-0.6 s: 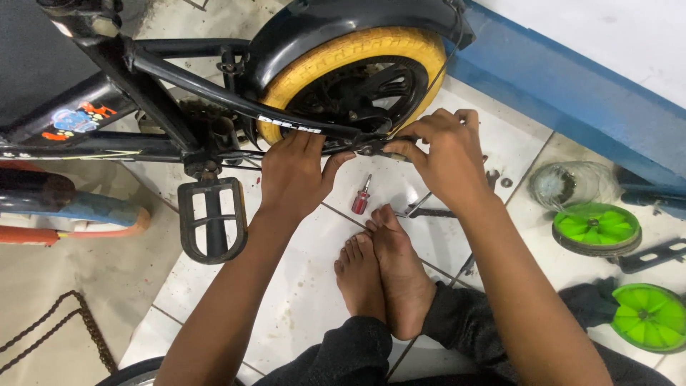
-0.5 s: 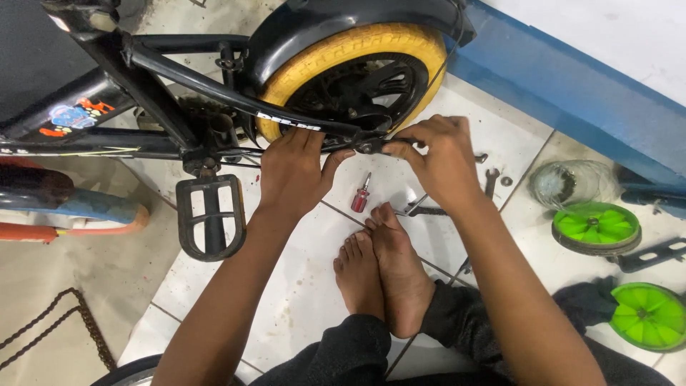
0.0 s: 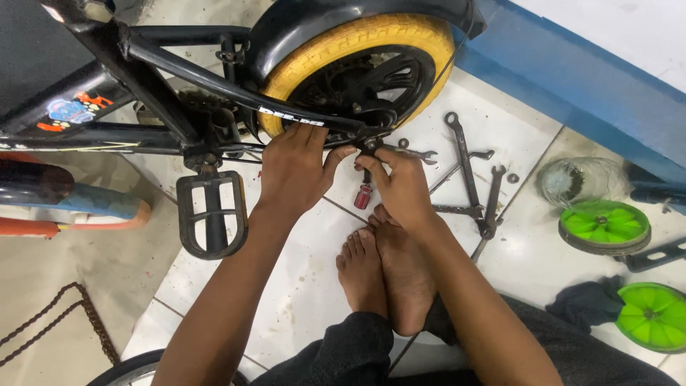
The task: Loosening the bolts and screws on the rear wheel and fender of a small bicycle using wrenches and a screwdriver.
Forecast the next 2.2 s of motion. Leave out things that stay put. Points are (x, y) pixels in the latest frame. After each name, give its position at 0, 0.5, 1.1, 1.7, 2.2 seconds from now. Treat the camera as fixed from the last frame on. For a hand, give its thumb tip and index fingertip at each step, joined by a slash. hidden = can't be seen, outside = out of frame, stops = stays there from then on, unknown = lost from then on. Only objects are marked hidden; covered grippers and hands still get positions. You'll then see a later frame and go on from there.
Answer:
black open-ended wrench: (368, 175) (343, 169) (347, 166) (330, 189) (405, 159)
right hand: (358, 159)/(367, 170) (342, 151)/(333, 174) (345, 155)/(327, 169) (363, 147)/(341, 172) (397, 160)/(403, 153)

